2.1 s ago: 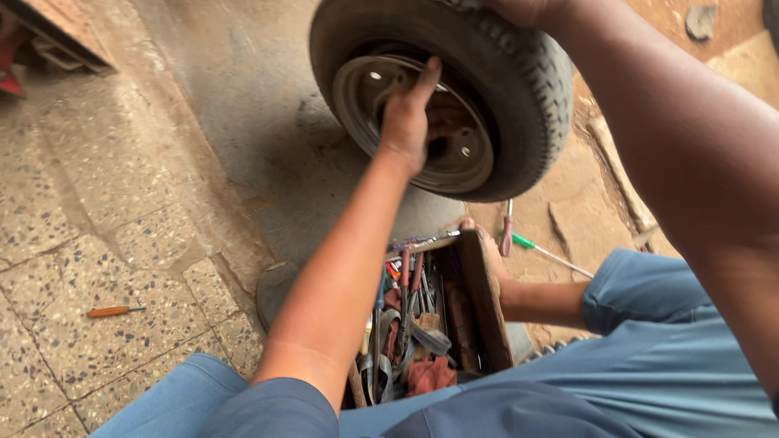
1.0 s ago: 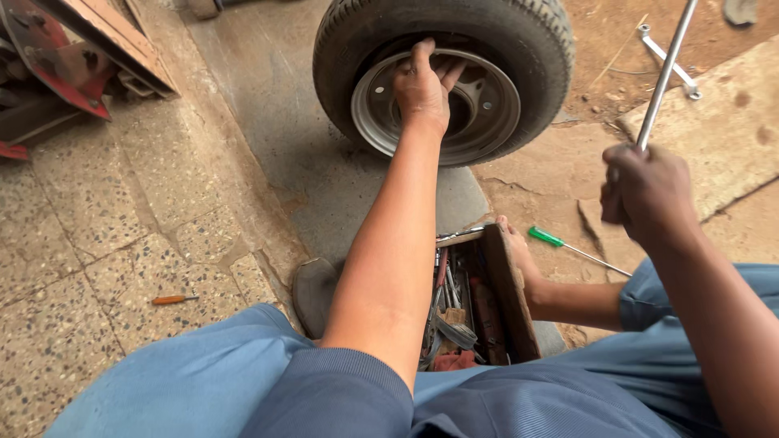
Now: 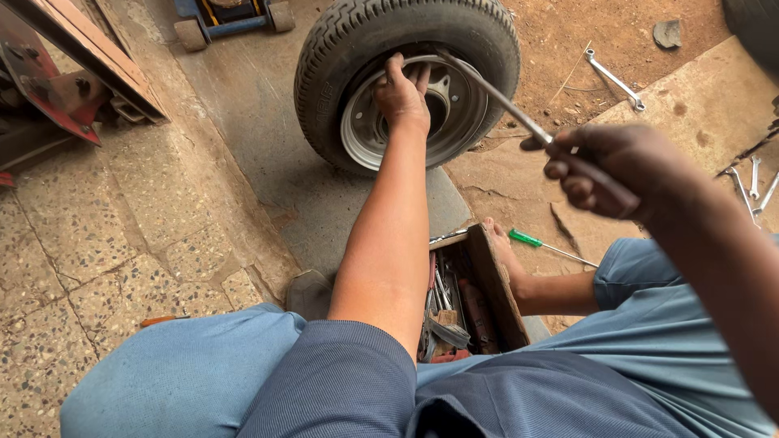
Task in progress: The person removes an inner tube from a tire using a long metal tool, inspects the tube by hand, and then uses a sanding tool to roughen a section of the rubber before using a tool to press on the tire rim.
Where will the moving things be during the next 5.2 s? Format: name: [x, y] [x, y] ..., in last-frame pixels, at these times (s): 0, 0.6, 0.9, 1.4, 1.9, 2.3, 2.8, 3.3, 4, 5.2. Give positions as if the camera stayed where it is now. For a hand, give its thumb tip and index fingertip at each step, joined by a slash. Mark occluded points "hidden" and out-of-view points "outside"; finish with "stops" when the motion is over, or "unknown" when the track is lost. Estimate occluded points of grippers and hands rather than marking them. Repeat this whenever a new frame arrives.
black tire on silver rim: [408, 80] [402, 83] [406, 82] [402, 81] [403, 84] [403, 83] [404, 83] [403, 73] [398, 67] [397, 34]
long metal pry tool: [536, 129] [455, 98] [436, 121] [434, 124] [440, 127] [443, 129] [445, 126] [461, 112] [462, 90] [450, 77]
left hand: [396, 55]/[404, 57] [386, 51]/[393, 52] [387, 51]/[401, 50] [376, 56]/[417, 62] [387, 63]/[413, 66] [410, 69]/[412, 67] [407, 70]/[404, 68] [391, 62]/[400, 45] [378, 45]/[390, 51] [404, 29]/outside
right hand: [577, 130]/[550, 148] [493, 163]/[490, 159] [452, 206]/[455, 194] [444, 213]/[450, 198] [446, 215]/[451, 201] [451, 218]/[453, 205] [451, 216]/[453, 202] [446, 212]/[450, 199] [442, 207]/[447, 194] [447, 205]/[455, 188]

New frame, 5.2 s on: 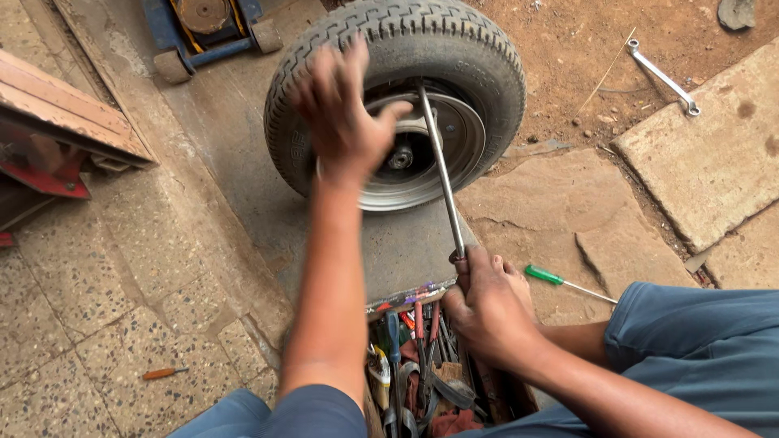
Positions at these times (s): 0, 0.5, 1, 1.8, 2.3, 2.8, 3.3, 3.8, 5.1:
black tire on silver rim: [394, 106] [397, 122] [393, 125] [394, 125] [392, 127] [393, 124] [389, 121] [380, 128] [391, 125]
long metal pry tool: [444, 183] [515, 211] [441, 214] [429, 205] [436, 203] [432, 195] [429, 195] [425, 199] [418, 194]
left hand: [403, 94]/[353, 43] [388, 127]/[372, 15] [388, 123]/[367, 15] [380, 119]/[359, 14] [375, 119]/[356, 10] [373, 111]/[353, 2] [383, 115]/[367, 3] [397, 43]/[330, 9] [385, 28]/outside
right hand: [454, 288]/[462, 267] [563, 304]/[563, 297] [467, 293]/[476, 279] [450, 276]/[454, 269] [462, 280]/[466, 275] [460, 270]/[467, 263] [456, 267]/[459, 256] [457, 265]/[462, 255] [450, 262]/[452, 250]

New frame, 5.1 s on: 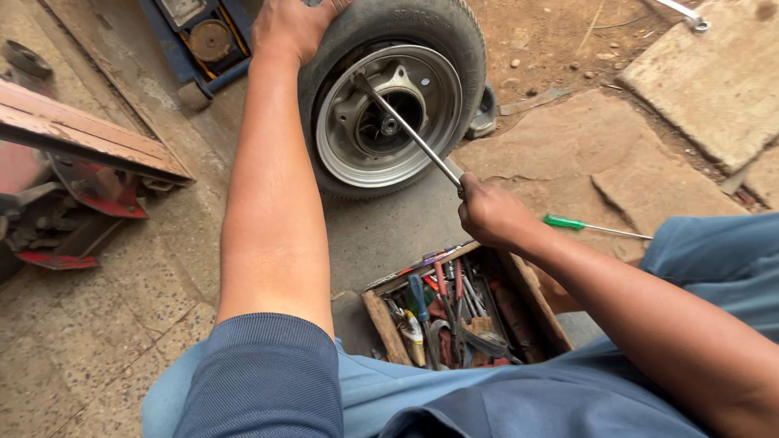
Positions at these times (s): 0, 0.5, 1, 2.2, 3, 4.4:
black tire on silver rim: [385, 88] [371, 95] [365, 97] [358, 106] [357, 109] [353, 112]
long metal pry tool: [424, 146] [418, 143] [425, 123] [443, 136] [511, 100] [391, 214]
left hand: outside outside [307, 10]/outside [300, 13]/[247, 21] [275, 22]/[237, 55] [289, 26]/[248, 61]
right hand: [467, 203]/[468, 193] [457, 194]/[454, 175] [473, 160]/[473, 148] [483, 154]/[492, 156] [479, 165]/[478, 172] [416, 244]/[412, 245]

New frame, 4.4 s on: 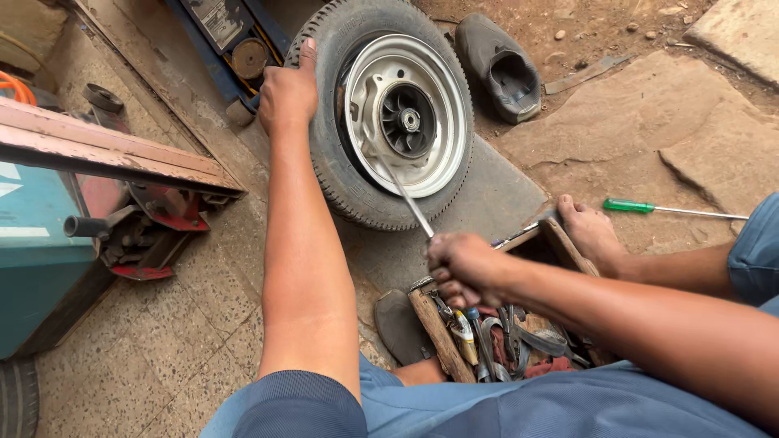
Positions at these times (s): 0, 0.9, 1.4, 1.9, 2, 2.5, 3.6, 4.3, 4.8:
black tire on silver rim: [379, 113] [382, 110] [380, 113] [377, 114] [378, 115] [380, 118] [426, 99] [422, 96] [417, 97]
long metal pry tool: [416, 213] [435, 203] [474, 109] [531, 102] [406, 192] [426, 219] [507, 170] [498, 145] [515, 148]
left hand: [311, 39]/[278, 76] [317, 39]/[283, 78] [314, 41]/[282, 80] [314, 43]/[281, 82] [317, 44]/[281, 82] [314, 50]/[281, 87] [446, 18]/[379, 2] [427, 17]/[361, 7] [428, 19]/[364, 8]
right hand: [442, 241]/[438, 242] [444, 224]/[450, 224] [451, 195]/[462, 204] [462, 180]/[475, 185] [439, 218]/[455, 219] [437, 248]/[442, 246] [558, 226]/[565, 205] [547, 202]/[551, 189] [570, 202]/[572, 188]

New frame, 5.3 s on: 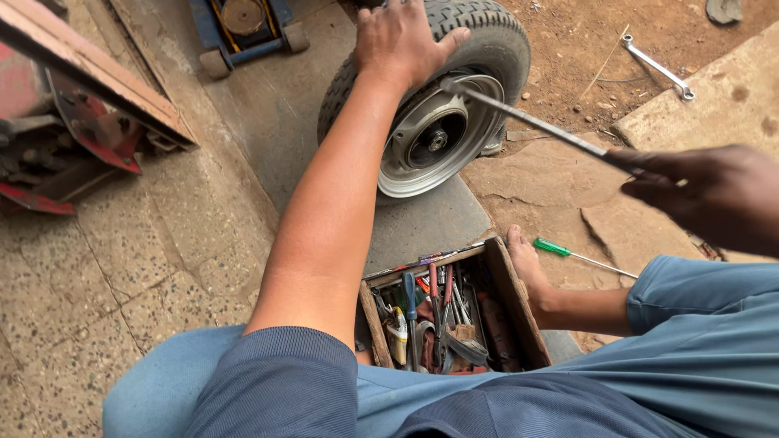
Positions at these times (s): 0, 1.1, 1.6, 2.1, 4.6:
long metal pry tool: [548, 129] [502, 27] [555, 45] [554, 74] [553, 103]
left hand: [464, 34]/[415, 4] [471, 35]/[431, 13] unknown
right hand: [625, 194]/[612, 161] [605, 88]/[584, 65] [612, 53]/[591, 36] [641, 66]/[617, 52] [630, 134]/[613, 103]

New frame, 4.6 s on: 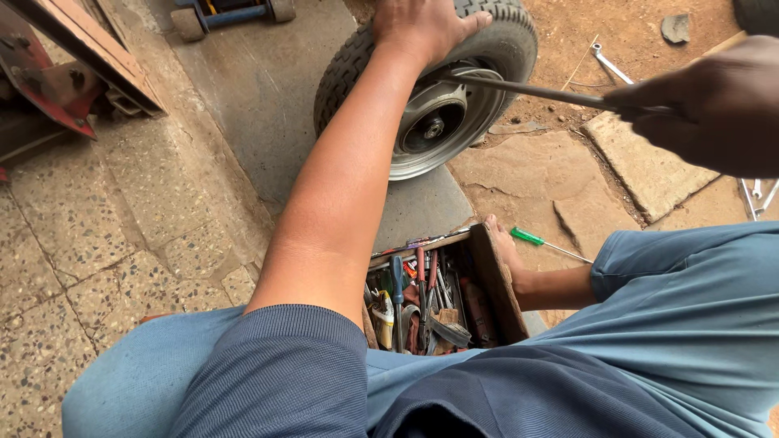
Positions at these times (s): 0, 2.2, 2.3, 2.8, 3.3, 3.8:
black tire on silver rim: [426, 83] hidden [398, 83] stops
long metal pry tool: [554, 95] [529, 128] [499, 142] [450, 115] [455, 104] [454, 103]
right hand: [626, 129]/[609, 99] [594, 186]/[589, 154] [559, 201]/[556, 174] [497, 165]/[487, 145] [503, 134]/[488, 124] [508, 139]/[491, 122]

